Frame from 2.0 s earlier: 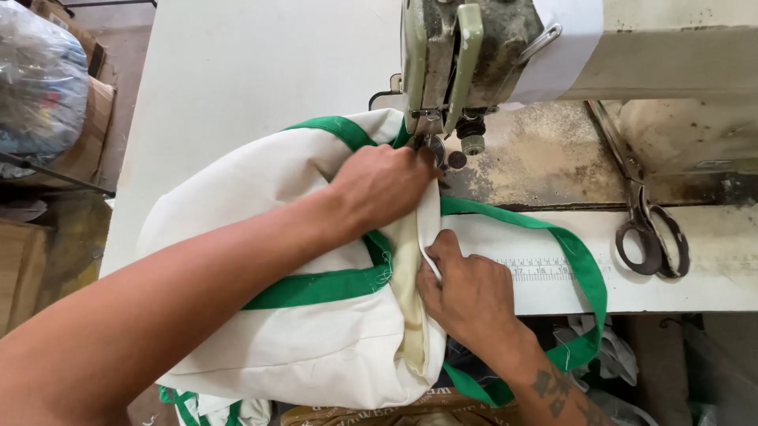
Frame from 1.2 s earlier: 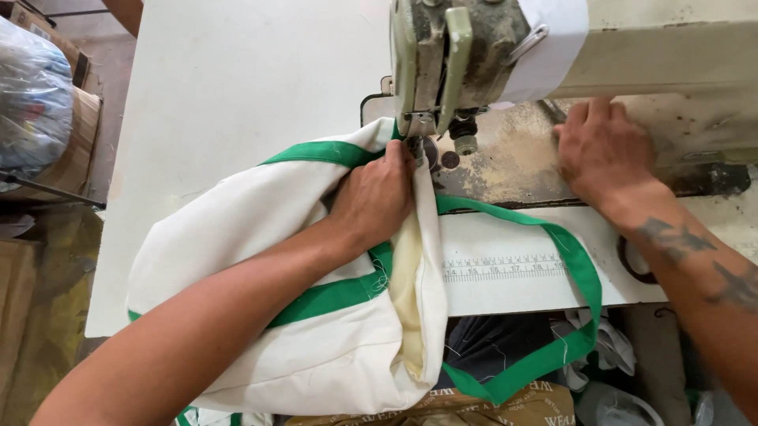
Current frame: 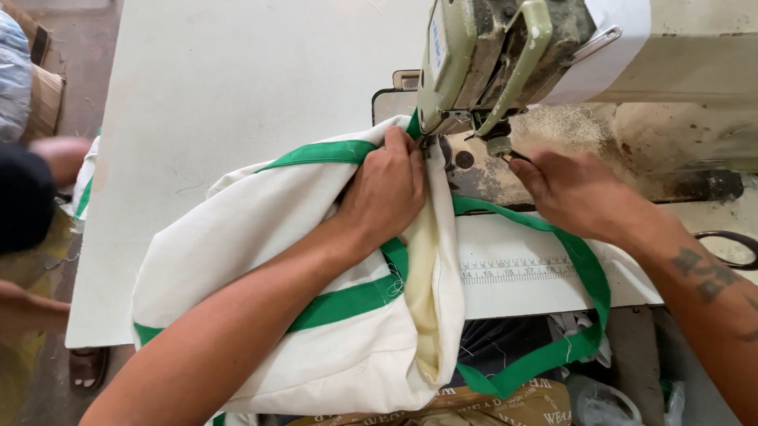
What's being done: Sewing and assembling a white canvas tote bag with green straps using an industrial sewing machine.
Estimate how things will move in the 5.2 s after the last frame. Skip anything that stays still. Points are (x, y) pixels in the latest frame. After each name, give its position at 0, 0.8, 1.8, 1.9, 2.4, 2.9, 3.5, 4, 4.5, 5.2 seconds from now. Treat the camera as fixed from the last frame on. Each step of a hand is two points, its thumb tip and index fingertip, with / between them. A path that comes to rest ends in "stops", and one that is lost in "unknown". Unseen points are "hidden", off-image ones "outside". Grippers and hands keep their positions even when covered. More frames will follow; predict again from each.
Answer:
white canvas tote bag with green straps: (317, 275) (318, 272) (313, 275) (312, 271) (308, 253) (310, 239) (306, 247) (312, 250) (326, 277) (321, 277)
large metal scissors: (634, 213) (630, 185) stops
left hand: (420, 150)/(414, 153) (421, 246)/(436, 212) (415, 248)/(437, 207) (414, 247)/(437, 207) (421, 178)/(420, 136) (399, 197)/(427, 162) (391, 230)/(425, 171) (423, 236)/(421, 225) (406, 295)/(408, 207) (410, 242)/(437, 209)
right hand: (509, 167)/(535, 197) (422, 299)/(468, 294) (437, 310)/(441, 297) (431, 309)/(432, 296) (440, 244)/(439, 189) (438, 247)/(435, 184) (438, 248)/(434, 173) (519, 209)/(539, 183) (486, 318)/(514, 342) (452, 343)/(448, 341)

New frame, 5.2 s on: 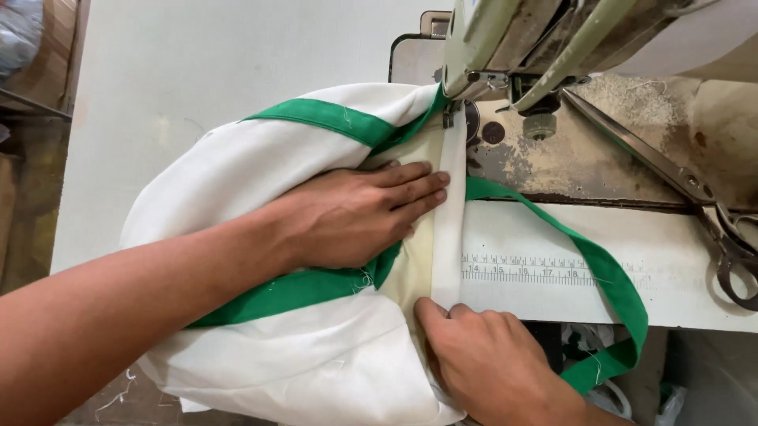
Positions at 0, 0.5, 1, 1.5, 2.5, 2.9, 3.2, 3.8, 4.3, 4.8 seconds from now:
white canvas tote bag with green straps: (308, 254) (310, 255) (309, 250) (302, 221) (295, 228) (299, 228) (300, 231) (306, 231) stops
left hand: (411, 230)/(447, 194) (422, 230)/(458, 184) (405, 178)/(407, 198) (415, 149)/(416, 133) (415, 215)/(430, 162) (414, 214)/(444, 172) (417, 216)/(447, 172) (416, 225)/(453, 171) (408, 225)/(461, 170) (413, 227)/(453, 173)
right hand: (443, 341)/(439, 336) (449, 240)/(457, 185) (442, 243)/(442, 178) (445, 247)/(441, 174) (447, 231)/(444, 164) (460, 223)/(469, 139) (424, 282)/(465, 286) (431, 295)/(445, 289) (440, 302)/(466, 303) (542, 196)/(516, 184)

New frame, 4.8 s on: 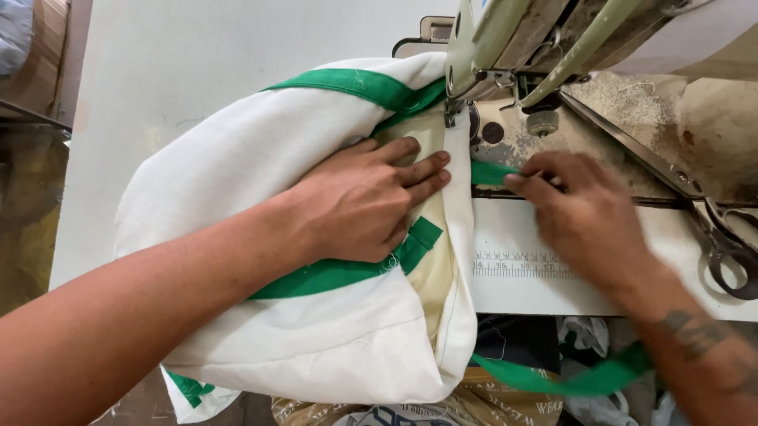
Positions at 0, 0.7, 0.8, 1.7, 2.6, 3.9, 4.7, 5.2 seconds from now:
white canvas tote bag with green straps: (310, 231) (305, 230) (302, 230) (317, 236) (310, 237) (310, 229) (303, 186) (307, 199)
left hand: (415, 221)/(453, 168) (388, 218)/(444, 169) (399, 202)/(447, 168) (465, 168)/(455, 163) (411, 213)/(446, 173) (407, 208)/(450, 168) (422, 121)/(455, 79) (401, 130)/(364, 105)
right hand: (538, 190)/(513, 178) (454, 214)/(466, 161) (465, 220)/(496, 195) (456, 265)/(494, 265) (439, 299)/(446, 269) (452, 218)/(455, 162) (457, 211)/(454, 150) (431, 255)/(439, 199)

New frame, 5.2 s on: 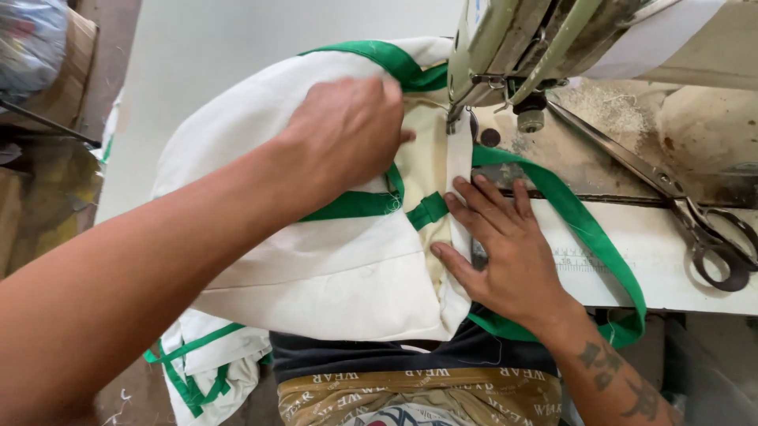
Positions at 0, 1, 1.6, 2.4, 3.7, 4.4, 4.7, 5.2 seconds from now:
white canvas tote bag with green straps: (326, 195) (334, 192) (324, 199) (329, 229) (323, 223) stops
left hand: (411, 135)/(379, 113) (424, 117)/(397, 73) (438, 155)/(375, 30) (362, 152)/(376, 158) (422, 193)/(433, 172) (442, 180)/(434, 172) (433, 191)/(424, 154) (423, 215)/(377, 172)
right hand: (438, 249)/(446, 196) (335, 252)/(321, 175) (261, 325)/(261, 239) (428, 170)/(431, 141) (470, 179)/(466, 181) (472, 175)/(466, 166) (471, 167)/(470, 174) (488, 183)/(481, 196)

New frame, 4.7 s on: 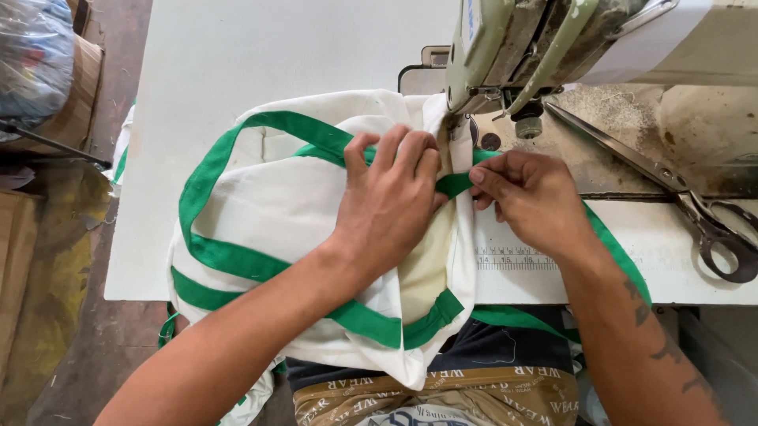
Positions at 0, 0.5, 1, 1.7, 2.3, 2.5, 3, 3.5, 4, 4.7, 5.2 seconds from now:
left hand: (438, 198)/(427, 164) (429, 223)/(382, 182) (445, 212)/(466, 195) (429, 211)/(439, 199) (433, 219)/(440, 177) (435, 229)/(445, 176) (435, 237)/(443, 187) (443, 233)/(454, 185) (458, 232)/(456, 175) (458, 228)/(450, 164) (463, 230)/(444, 166)
right hand: (473, 173)/(473, 180) (491, 188)/(485, 200) (487, 172)/(486, 187) (467, 154)/(473, 157) (453, 152)/(479, 137) (454, 219)/(481, 203) (474, 185)/(480, 198) (472, 191)/(483, 197) (471, 219)/(476, 214) (464, 237)/(468, 229) (462, 246)/(468, 232)

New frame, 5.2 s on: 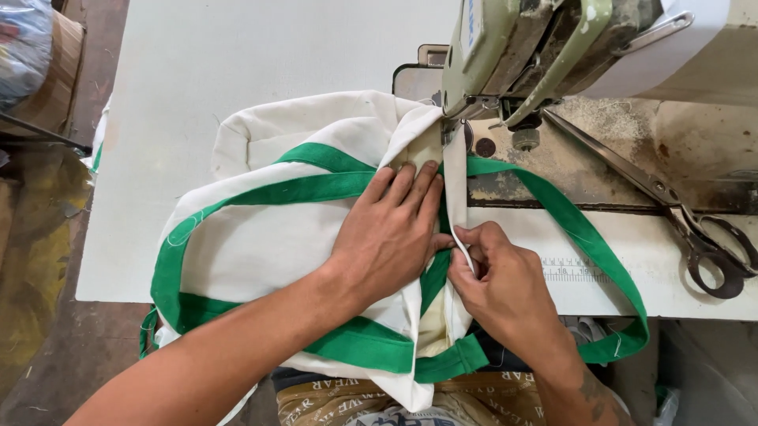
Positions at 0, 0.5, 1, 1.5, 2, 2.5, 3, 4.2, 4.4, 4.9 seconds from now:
white canvas tote bag with green straps: (320, 243) (321, 241) (320, 242) (321, 237) (323, 236) (319, 233) (312, 232) stops
left hand: (455, 239)/(438, 173) (459, 236)/(436, 165) (458, 232)/(436, 159) (447, 228)/(437, 175) (446, 230)/(445, 170) (443, 233)/(443, 175) (444, 232)/(441, 187) (448, 239)/(441, 170) (448, 239)/(444, 166) (446, 204)/(425, 169)
right hand: (453, 255)/(461, 240) (457, 255)/(463, 240) (457, 261)/(463, 237) (458, 261)/(462, 243) (457, 262)/(461, 239) (452, 267)/(453, 236) (450, 294)/(475, 302) (447, 224)/(449, 162) (445, 222)/(444, 162) (441, 227)/(451, 155)

